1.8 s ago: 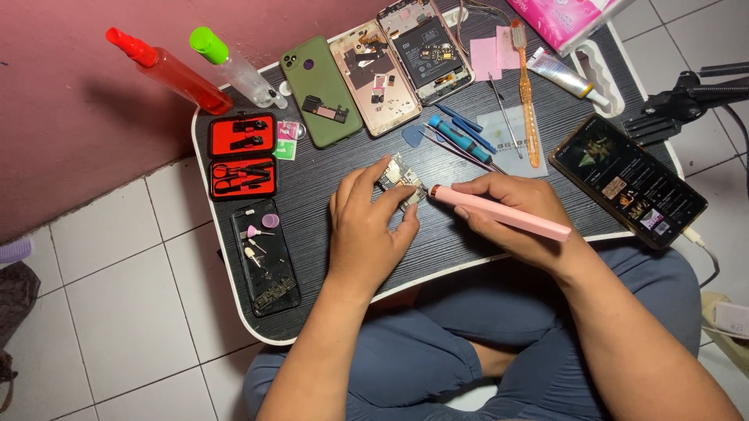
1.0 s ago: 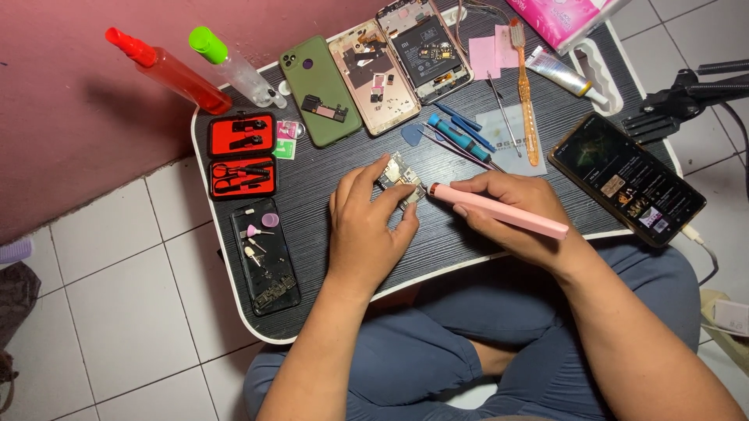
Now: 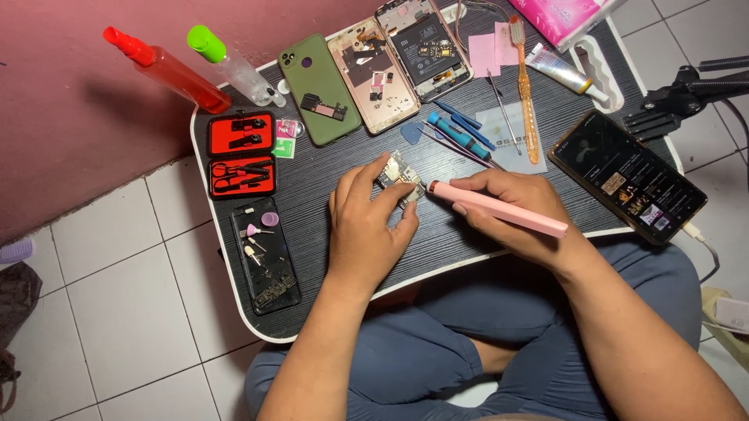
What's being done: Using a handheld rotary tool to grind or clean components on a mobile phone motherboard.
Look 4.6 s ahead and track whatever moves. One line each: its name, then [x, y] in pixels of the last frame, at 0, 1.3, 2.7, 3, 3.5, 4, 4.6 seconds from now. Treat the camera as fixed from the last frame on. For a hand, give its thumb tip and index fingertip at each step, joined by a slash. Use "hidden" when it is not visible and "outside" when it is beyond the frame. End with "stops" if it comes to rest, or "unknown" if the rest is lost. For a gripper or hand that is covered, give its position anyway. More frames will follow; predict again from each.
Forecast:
pink rotary tool pen: [497, 208] [498, 209] [511, 216] [511, 225] stops
small phone motherboard: [400, 178] [401, 179] [412, 192] [405, 196] stops
left hand: [411, 202]/[412, 188] [411, 202]/[412, 188] [421, 207]/[411, 197] stops
right hand: [461, 208]/[455, 191] [461, 206]/[453, 188] [472, 218]/[470, 197] [474, 224]/[475, 204] [467, 219]/[470, 202] stops

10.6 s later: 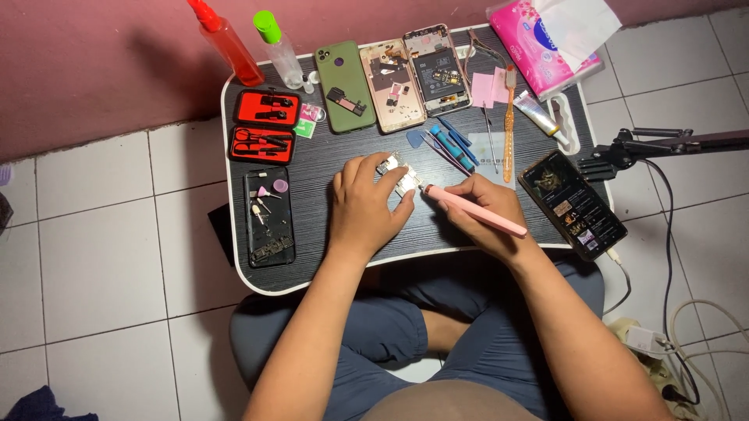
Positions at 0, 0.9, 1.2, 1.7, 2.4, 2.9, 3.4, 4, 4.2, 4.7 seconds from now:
pink rotary tool pen: [475, 210] [473, 204] [470, 205] [479, 192] [477, 192] [479, 190] [480, 190] [482, 189] [481, 190] [475, 198]
left hand: [411, 191]/[405, 172] [409, 191]/[406, 172] [410, 191]/[407, 173] [407, 192]/[410, 164] [407, 191]/[412, 157] stops
right hand: [446, 203]/[450, 193] [443, 199]/[447, 187] [441, 200]/[445, 187] [443, 189]/[446, 175] [445, 192]/[445, 181] stops

